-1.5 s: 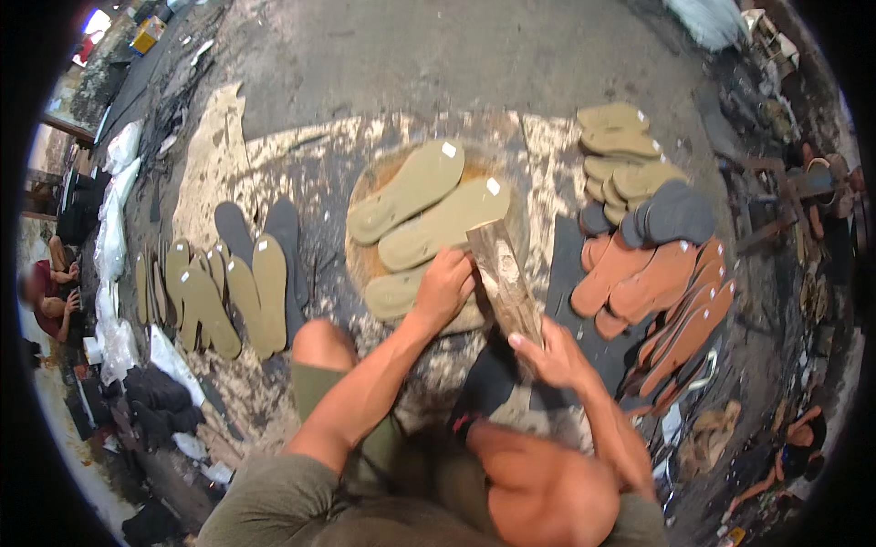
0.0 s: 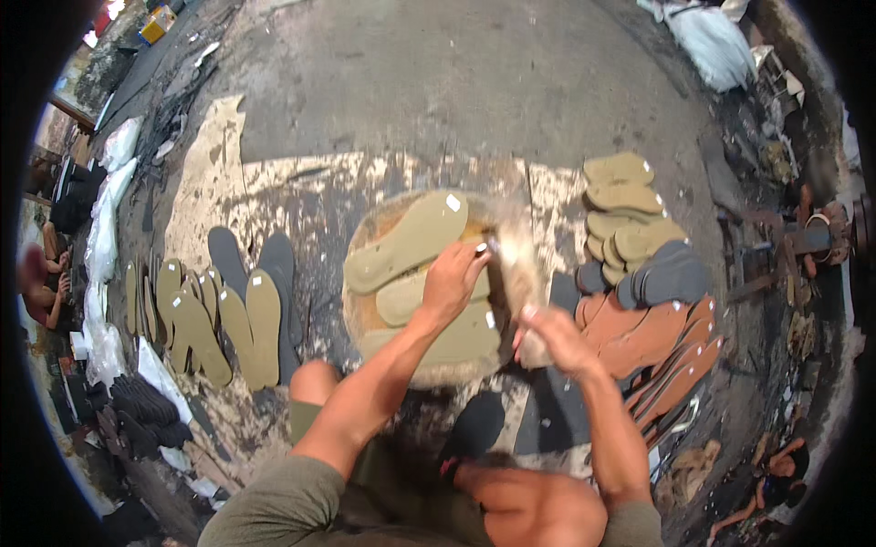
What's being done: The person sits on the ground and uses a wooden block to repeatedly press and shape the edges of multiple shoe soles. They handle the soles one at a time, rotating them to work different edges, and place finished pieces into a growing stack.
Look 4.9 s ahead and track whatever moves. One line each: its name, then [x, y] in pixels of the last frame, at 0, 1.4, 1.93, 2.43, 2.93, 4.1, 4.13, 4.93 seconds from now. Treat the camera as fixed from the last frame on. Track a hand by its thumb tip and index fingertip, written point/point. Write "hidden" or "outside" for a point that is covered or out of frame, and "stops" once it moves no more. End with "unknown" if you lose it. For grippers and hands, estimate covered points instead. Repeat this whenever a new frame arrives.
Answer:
wooden block: [520, 280] [480, 248] [579, 310] [540, 356] [618, 374] [592, 345] stops
thin metal punch with red band: [483, 249] [397, 197] [537, 349] [490, 389] [565, 387] [544, 375] [545, 374] [534, 380]
olive sole: [407, 241] [407, 241] [405, 228] [442, 312] [590, 253] stops
olive sole: [418, 291] [418, 291] [418, 291] [464, 340] [602, 273] hidden hidden hidden
olive sole: [445, 338] [445, 338] [445, 338] [473, 359] hidden hidden hidden hidden
olive sole: [261, 325] [261, 325] [261, 325] [261, 325] [261, 325] [251, 315] [243, 315] [439, 289]
olive sole: [235, 332] [235, 332] [235, 332] [235, 332] [235, 332] [230, 320] [231, 319] [316, 312]
left hand: [484, 263]/[480, 253] [386, 184]/[392, 184] [385, 276]/[388, 234] [407, 361]/[421, 316] [435, 281]/[412, 232] [284, 347]/[248, 323] [281, 349]/[244, 327] [407, 314]/[422, 275]
right hand: [518, 310]/[507, 320] [482, 272]/[486, 278] [549, 345]/[553, 329] [517, 384]/[522, 370] [586, 394]/[586, 377] [570, 375]/[568, 363] [569, 375]/[567, 364] [556, 381]/[564, 359]

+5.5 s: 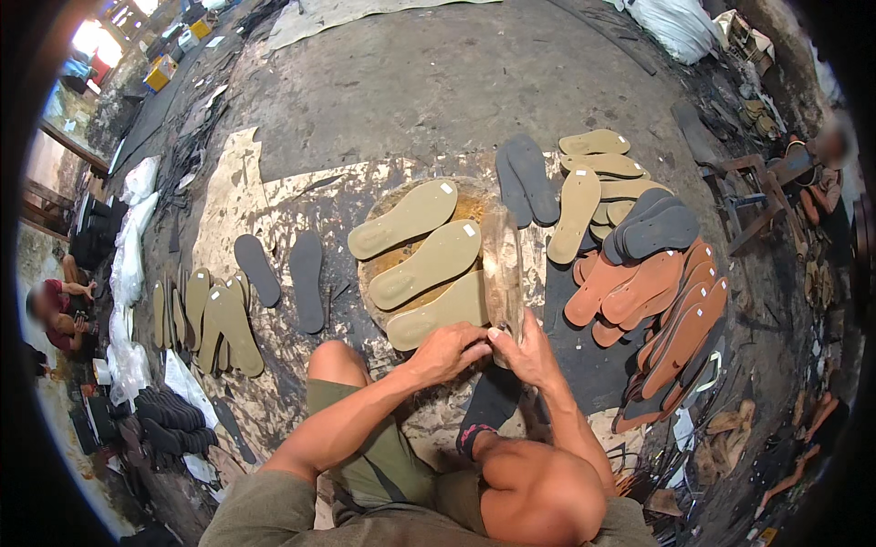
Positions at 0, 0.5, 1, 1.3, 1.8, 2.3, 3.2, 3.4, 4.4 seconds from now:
wooden block: [501, 280] [515, 288] [525, 302] [650, 209] [512, 314] [545, 249] [497, 266] [510, 213] [492, 215]
thin metal punch with red band: [486, 336] [470, 306] [468, 272] [471, 273] [461, 276] [444, 225] [414, 188] [414, 187] [343, 234]
left hand: [484, 351]/[486, 331] [475, 303]/[481, 302] [475, 275]/[472, 276] [483, 284]/[478, 279] [471, 273]/[470, 270] [453, 235]/[451, 236] [424, 193]/[424, 198] [426, 195]/[424, 197] [341, 249]/[328, 251]
right hand: [499, 331]/[511, 307] [502, 322]/[500, 310] [520, 327]/[514, 334] [637, 272]/[602, 275] [522, 337]/[514, 349] [557, 284]/[537, 302] [507, 284]/[495, 305] [523, 238]/[507, 264] [501, 239]/[493, 262]

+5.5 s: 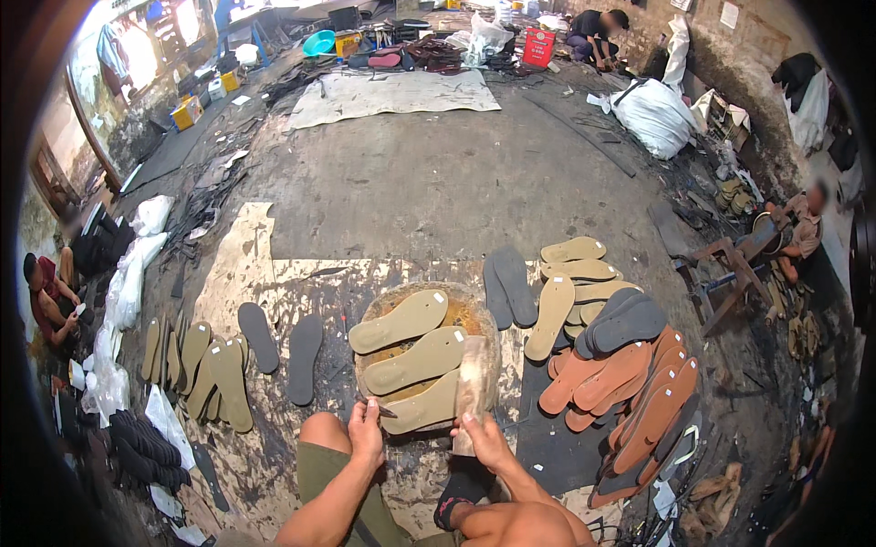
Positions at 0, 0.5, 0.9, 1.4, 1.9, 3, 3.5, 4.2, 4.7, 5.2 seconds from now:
wooden block: [471, 392] [476, 379] [470, 393] [476, 400] [462, 404] [457, 419] [476, 423] [570, 302] [453, 390] [468, 340]
dark metal hole punch: [379, 409] [424, 387] [390, 381] [415, 374] [427, 384] hidden [372, 349] [393, 348] [364, 337] [398, 364]
left hand: [374, 398]/[379, 399] [415, 385]/[421, 376] [394, 379]/[399, 377] [417, 377]/[420, 374] [429, 395]/[430, 383] [437, 416]/[438, 404] [376, 350]/[382, 354] [400, 357]/[396, 353] [368, 345]/[373, 343] [407, 372]/[404, 369]
right hand: [463, 414]/[456, 412] [473, 405]/[462, 397] [465, 417]/[461, 416] [478, 414]/[478, 426] [469, 431]/[474, 435] [472, 457]/[479, 444] [482, 447]/[484, 447] [540, 340]/[519, 318] [464, 406]/[462, 424] [479, 364]/[470, 386]

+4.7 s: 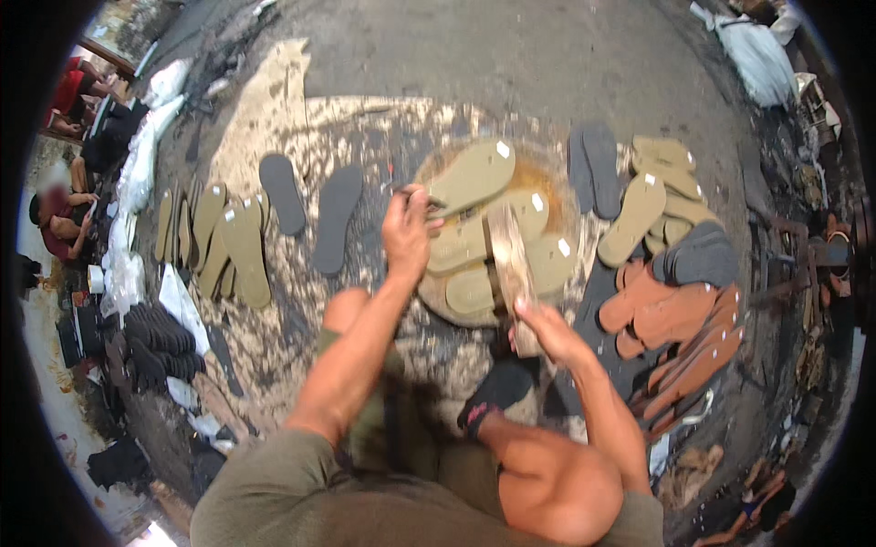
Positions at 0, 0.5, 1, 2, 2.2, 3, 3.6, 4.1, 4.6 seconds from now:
wooden block: [513, 278] [565, 233] [518, 271] [487, 179] [493, 220] [688, 133] [487, 237] [623, 292] [610, 327]
dark metal hole punch: [418, 198] [456, 237] [474, 251] [437, 184] [431, 181] [441, 202] [428, 167] [561, 331] [553, 352]
olive sole: [506, 276] [506, 276] [506, 276] [506, 276] [506, 276] [506, 276] [506, 276] [506, 276] [524, 294]
olive sole: [482, 232] [482, 232] [482, 232] [482, 232] [482, 232] [482, 232] [482, 232] [482, 232] [519, 260]
olive sole: [463, 179] [463, 179] [463, 179] [463, 179] [463, 179] [463, 179] [463, 179] [462, 168] [493, 235]
left hand: [421, 209]/[427, 205] [464, 247]/[460, 243] [468, 253]/[468, 242] [435, 195]/[429, 184] [433, 183]/[427, 175] [446, 211]/[442, 203] [439, 189]/[435, 187] [449, 212]/[452, 173] [481, 297]/[489, 240]
right hand: [523, 301]/[513, 319] [576, 273]/[551, 293] [523, 305]/[519, 314] [489, 237]/[498, 199] [498, 249]/[490, 258] [643, 192]/[592, 177] [495, 260]/[489, 274] [588, 322]/[591, 309] [577, 349]/[577, 341]

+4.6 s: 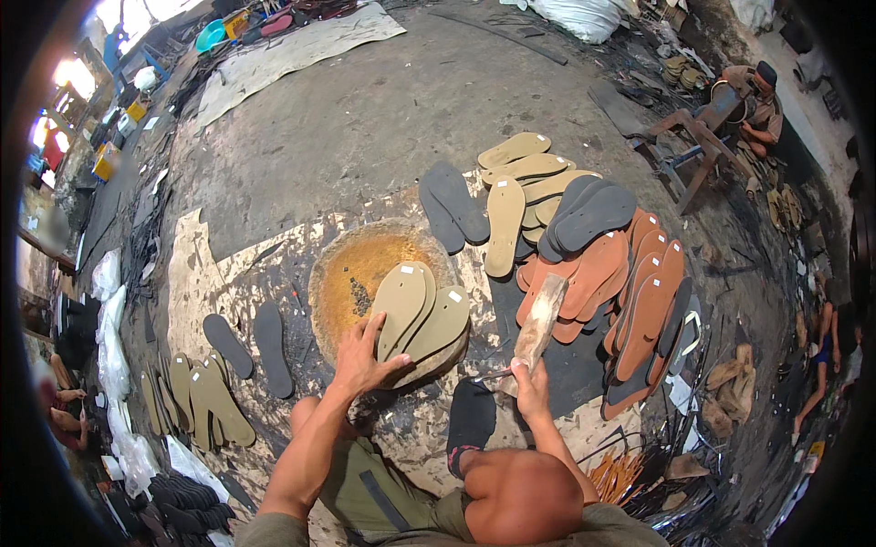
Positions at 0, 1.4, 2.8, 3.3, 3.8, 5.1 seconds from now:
wooden block: [538, 325] [540, 309] [540, 313] [534, 307] [462, 293] [453, 345]
dark metal hole punch: [498, 375] [516, 361] [501, 362] [490, 361] [455, 354] [372, 324]
olive sole: [396, 308] [484, 232] stops
dark grey sole: [229, 345] [224, 341] [448, 203] stops
olive sole: [220, 405] [220, 405] [376, 274] [399, 302] [397, 332] [397, 332]
left hand: [405, 361]/[387, 314] [257, 348]/[229, 350] [371, 306]/[341, 260] [382, 337]/[387, 300] [448, 377]/[438, 350] [377, 326]/[377, 319]
right hand: [516, 361]/[517, 354] [531, 339]/[538, 334] [523, 348]/[522, 341] [514, 346]/[513, 337] [461, 344]/[478, 318] [461, 371]/[462, 376]

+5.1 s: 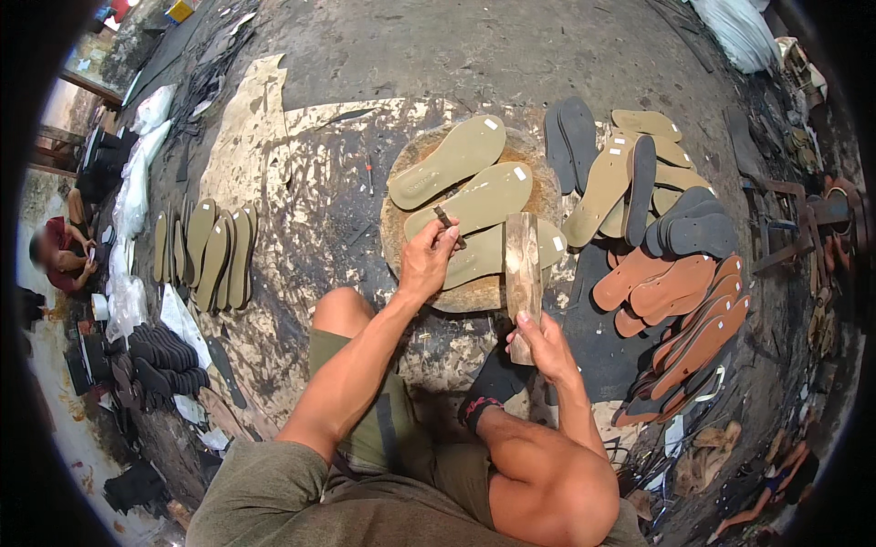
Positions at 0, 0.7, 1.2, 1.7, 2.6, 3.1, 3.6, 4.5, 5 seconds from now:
wooden block: [523, 284] [510, 267] [529, 285] [513, 288] [738, 137] [504, 245] [517, 221] [507, 236] [681, 76]
dark metal hole punch: [449, 227] [469, 235] [460, 247] [452, 223] [436, 182] [395, 180] [443, 209] [396, 149] [412, 152]
left hand: [455, 232]/[456, 225] [467, 247]/[466, 233] [468, 255]/[465, 252] [477, 274]/[477, 261] [444, 193]/[441, 191] [418, 178]/[423, 183] [450, 213]/[448, 212] [403, 148]/[406, 152] [419, 163]/[413, 161]
right hand: [522, 316]/[516, 320] [510, 310]/[511, 309] [536, 311]/[521, 323] [513, 327]/[517, 326] [753, 178]/[672, 110] [514, 274]/[506, 285] [528, 247]/[514, 268] [516, 262]/[507, 282] [614, 92]/[574, 73]

